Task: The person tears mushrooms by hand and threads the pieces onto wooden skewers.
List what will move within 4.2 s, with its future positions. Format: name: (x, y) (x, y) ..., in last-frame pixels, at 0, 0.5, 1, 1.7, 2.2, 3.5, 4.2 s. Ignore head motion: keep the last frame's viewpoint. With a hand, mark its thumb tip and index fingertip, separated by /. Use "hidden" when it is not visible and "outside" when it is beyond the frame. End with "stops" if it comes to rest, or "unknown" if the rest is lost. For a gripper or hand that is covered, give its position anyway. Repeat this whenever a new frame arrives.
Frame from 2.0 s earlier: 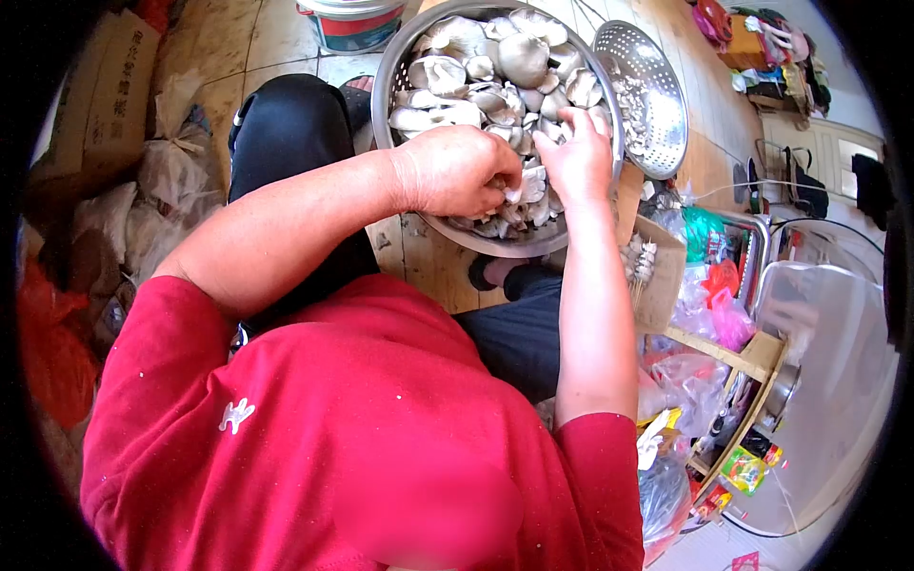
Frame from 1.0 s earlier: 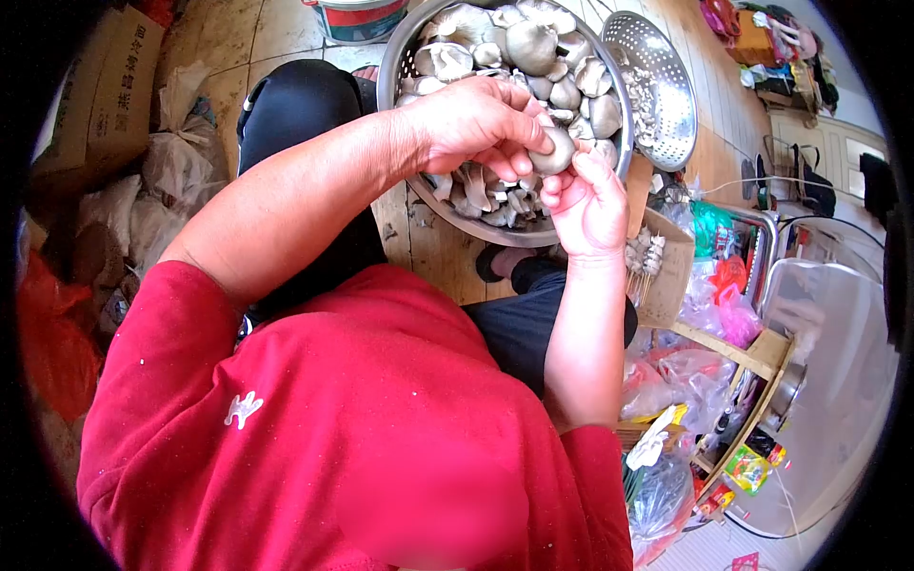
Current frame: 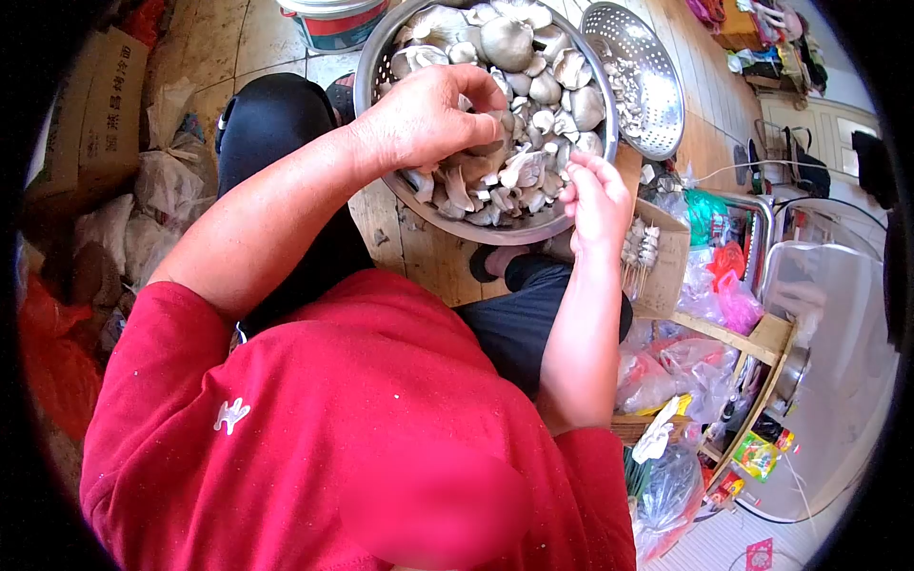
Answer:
grey oyster mushroom: hidden hidden (545, 90) (537, 129) (520, 139) hidden hidden
grey oyster mushroom: hidden hidden hidden hidden hidden (556, 78) (512, 230)
left hand: (489, 134)/(491, 114) (477, 166)/(483, 143) (498, 119)/(501, 111) (530, 129)/(524, 129) (524, 164)/(522, 145) (510, 84)/(504, 61) (519, 237)/(515, 222)
right hand: (572, 166)/(570, 156) (554, 157)/(554, 138) (541, 106)/(557, 81) (558, 159)/(582, 119) (542, 151)/(536, 144) (571, 90)/(571, 82) (537, 232)/(531, 225)

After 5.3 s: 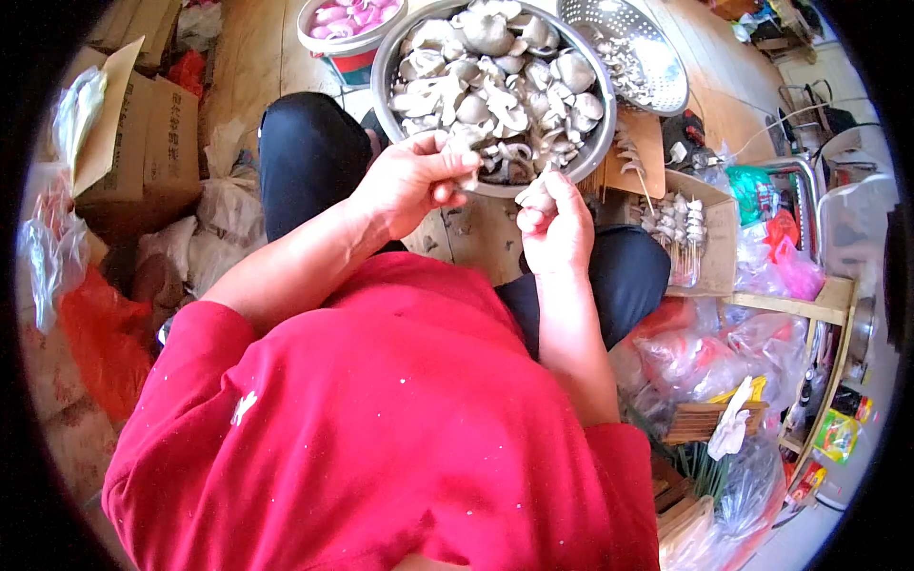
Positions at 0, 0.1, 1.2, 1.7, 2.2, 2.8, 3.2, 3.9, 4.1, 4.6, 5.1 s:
pale oyster mushroom piece: hidden hidden (590, 104) (604, 109) (528, 201) (510, 235) (479, 224) (467, 195) (477, 182) stops
left hand: (472, 162)/(469, 155) (473, 172)/(471, 153) (464, 95)/(468, 72) (489, 149)/(493, 150) (517, 201)/(519, 197) (513, 235)/(510, 233) (477, 191)/(488, 209) (474, 213)/(483, 201) (473, 188)/(482, 184) (467, 187)/(475, 186) (468, 191)/(475, 192)
right hand: (555, 170)/(545, 180) (548, 143)/(534, 146) (588, 109)/(597, 95) (606, 110)/(615, 98) (553, 207)/(543, 191) (536, 228)/(527, 222) (568, 209)/(555, 217) (601, 164)/(601, 156) (641, 175)/(641, 175) (613, 174)/(619, 173) (620, 172)/(619, 177)

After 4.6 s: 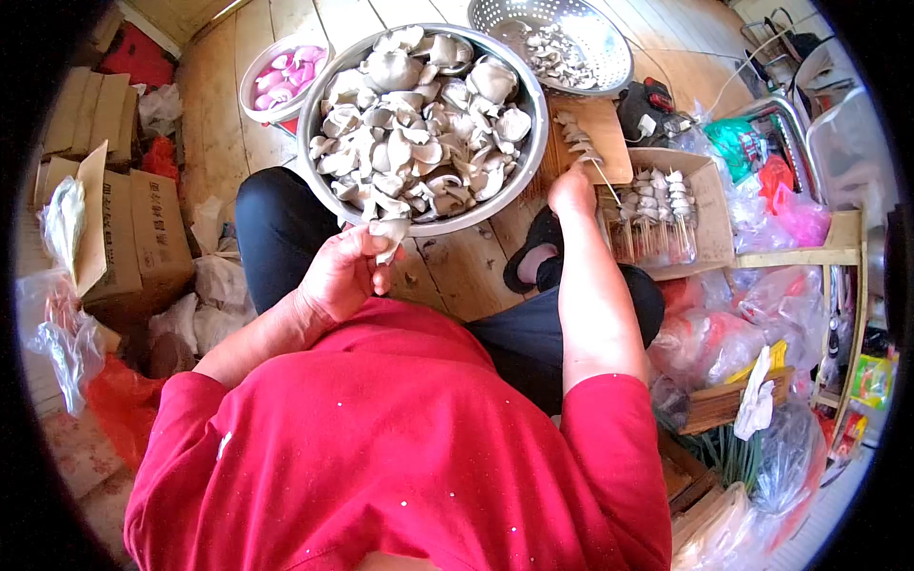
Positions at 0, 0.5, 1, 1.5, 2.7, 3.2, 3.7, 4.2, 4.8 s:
pale oyster mushroom piece: (388, 234) (392, 240) (429, 240) (430, 244) (357, 194) (425, 259) (454, 250) (442, 256) (438, 265)
bunch of wooden skewers: (550, 160) (558, 153) (530, 190) (402, 215) (446, 231) (441, 217) (481, 212) (463, 214) (459, 221)
single wooden skewer: hidden hidden hidden hidden (415, 253) (411, 236) (438, 211) (421, 217) (415, 224)
torn mushroom piece: hidden hidden hidden hidden hidden hidden (382, 158) (361, 150) (364, 154)
left hand: (381, 242)/(393, 237) (383, 246)/(395, 242) (418, 254)/(438, 234) (418, 254)/(428, 249) (347, 191)/(356, 194) (424, 264)/(425, 264) (393, 172)/(387, 152) (363, 155)/(369, 159) (352, 156)/(359, 160)
right hand: (564, 172)/(572, 169) (568, 169)/(571, 174) (536, 267)/(523, 258) (448, 290)/(440, 271) (451, 298)/(453, 290) (443, 282)/(446, 274) (467, 273)/(470, 263) (457, 278)/(460, 270) (454, 287)/(456, 279)

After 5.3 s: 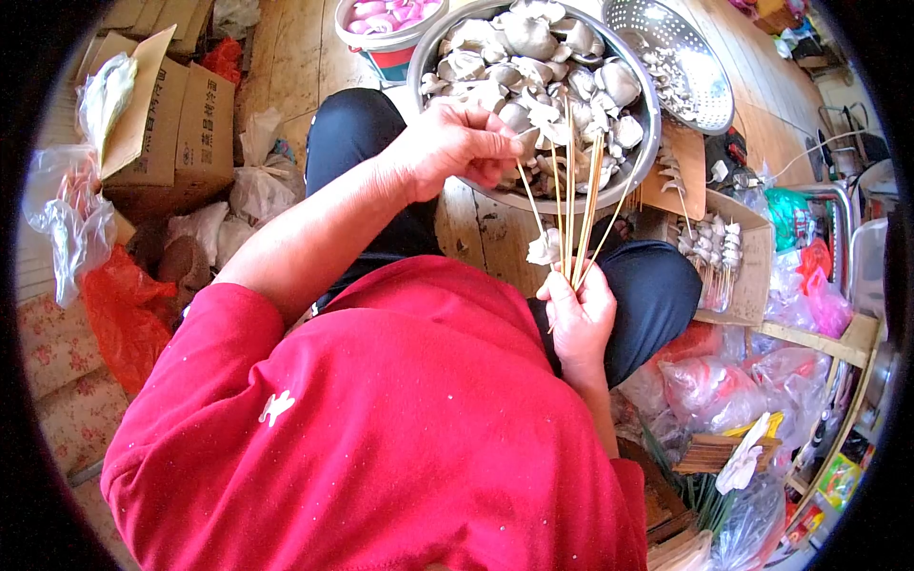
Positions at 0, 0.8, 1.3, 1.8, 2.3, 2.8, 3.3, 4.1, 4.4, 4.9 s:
pale oyster mushroom piece: (546, 248) (573, 241) (564, 239) (555, 246) (550, 249) (590, 243) (561, 250) (553, 251) stops
bunch of wooden skewers: (578, 211) (617, 205) (604, 205) (591, 209) (584, 214) (635, 212) (603, 217) (587, 214) stops
single wooden skewer: (536, 211) (574, 194) (562, 192) (551, 202) (547, 214) (596, 208) (559, 209) (546, 209) (543, 211) (543, 217)
torn mushroom piece: (523, 144) (574, 218) (563, 217) (552, 223) (549, 227) (593, 220) (559, 228) (550, 229) stops
torn mushroom piece: hidden (548, 117) (543, 113) (536, 114) (550, 197) (594, 197) (556, 206) (543, 209) stops
torn mushroom piece: hidden hidden hidden hidden hidden (556, 131) (550, 121) (532, 123) (529, 125) (545, 187)
left hand: (517, 145)/(512, 146) (536, 130)/(548, 117) (527, 110)/(533, 112) (524, 112)/(525, 116) (549, 195)/(544, 200) (537, 167)/(547, 155) (529, 122)/(530, 124) (521, 124)/(532, 130) (516, 125)/(521, 129) (538, 192)/(531, 201)
right hand: (556, 273)/(557, 265) (583, 263)/(584, 258) (573, 264)/(574, 257) (564, 268)/(566, 263) (561, 272)/(564, 267) (593, 267)/(596, 264) (571, 273)/(573, 267) (562, 274)/(564, 269) stops

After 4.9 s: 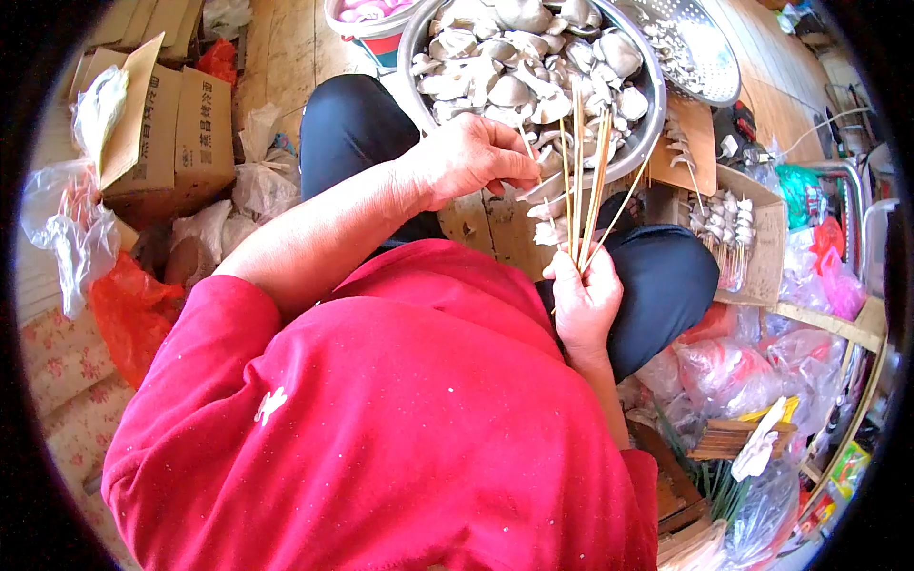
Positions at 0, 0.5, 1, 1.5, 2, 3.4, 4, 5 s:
pale oyster mushroom piece: (551, 233) (590, 224) (565, 226) (559, 226) (562, 230) (673, 152) (649, 137) (642, 140)
bunch of wooden skewers: (588, 193) (636, 197) (603, 192) (597, 188) (604, 195) (702, 139) (660, 112) (657, 116)
single wooden skewer: (544, 194) (593, 179) (559, 179) (552, 181) (556, 186) (666, 121) (627, 115) (622, 118)
torn mushroom piece: (547, 210) (593, 200) (562, 201) (556, 203) (561, 206) (673, 130) (638, 119) (632, 121)
torn mushroom piece: (543, 190) (593, 177) (557, 180) (549, 182) (555, 185) (670, 111) (630, 104) (625, 107)
torn mushroom piece: (544, 161) (598, 153) (559, 155) (551, 157) (556, 163) (670, 95) (622, 89) (615, 93)
torn mushroom piece: hidden (557, 100) (539, 95) (535, 94) (555, 132) (667, 73) (610, 72) (601, 76)
left hand: (536, 168)/(529, 177) (550, 123)/(538, 96) (533, 84)/(540, 96) (525, 92)/(530, 98) (547, 132)/(543, 138) (595, 85)/(619, 69) (597, 106)/(585, 90) (577, 77)/(556, 66)
right hand: (561, 255)/(563, 250) (593, 248)/(596, 243) (573, 250)/(574, 245) (568, 252)/(569, 246) (571, 254)/(571, 250) (672, 175)/(673, 171) (656, 152)/(651, 150) (655, 158)/(651, 164)

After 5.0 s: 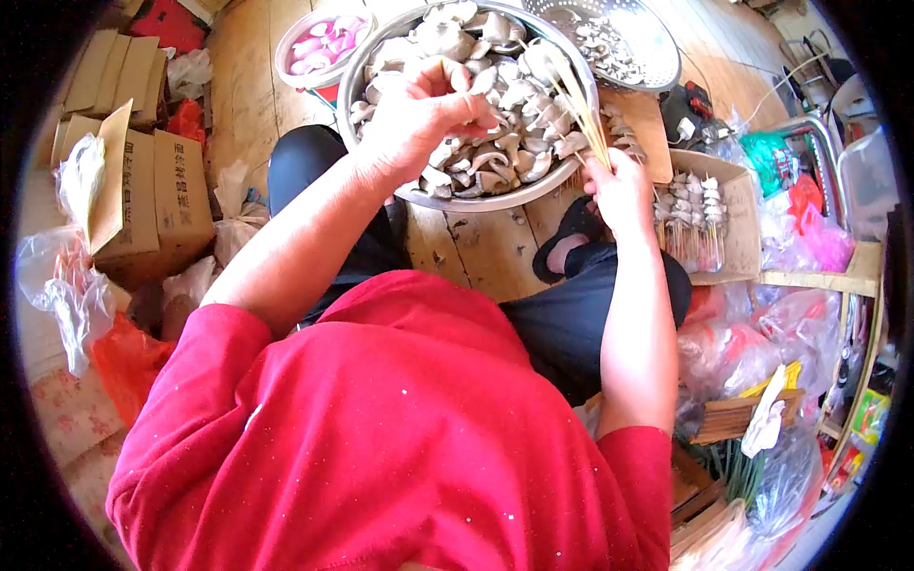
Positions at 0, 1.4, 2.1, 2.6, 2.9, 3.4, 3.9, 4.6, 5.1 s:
bunch of wooden skewers: (586, 117) (501, 196) (508, 197) (516, 190) (613, 175) (624, 184) (555, 186) (553, 195) (593, 186)
torn mushroom piece: (521, 91) (503, 97) (503, 97) hidden hidden hidden hidden hidden hidden
torn mushroom piece: (483, 86) (434, 128) (436, 132) (494, 230) (577, 205) (580, 214) (522, 226) (520, 231) (550, 214)
torn mushroom piece: hidden hidden hidden hidden hidden hidden (479, 120) (476, 143) (546, 189)
left hand: (482, 101)/(460, 97) (424, 133)/(421, 125) (428, 140)/(423, 131) (494, 234)/(495, 222) (518, 171)/(516, 159) (535, 154)/(531, 149) (463, 123)/(464, 123) (466, 142)/(468, 143) (485, 122)/(479, 107)
right hand: (590, 159)/(589, 165) (508, 255)/(511, 256) (508, 261)/(518, 268) (510, 257)/(507, 252) (581, 234)/(579, 227) (584, 241)/(584, 234) (539, 250)/(536, 242) (534, 258)/(531, 251) (558, 242)/(557, 233)

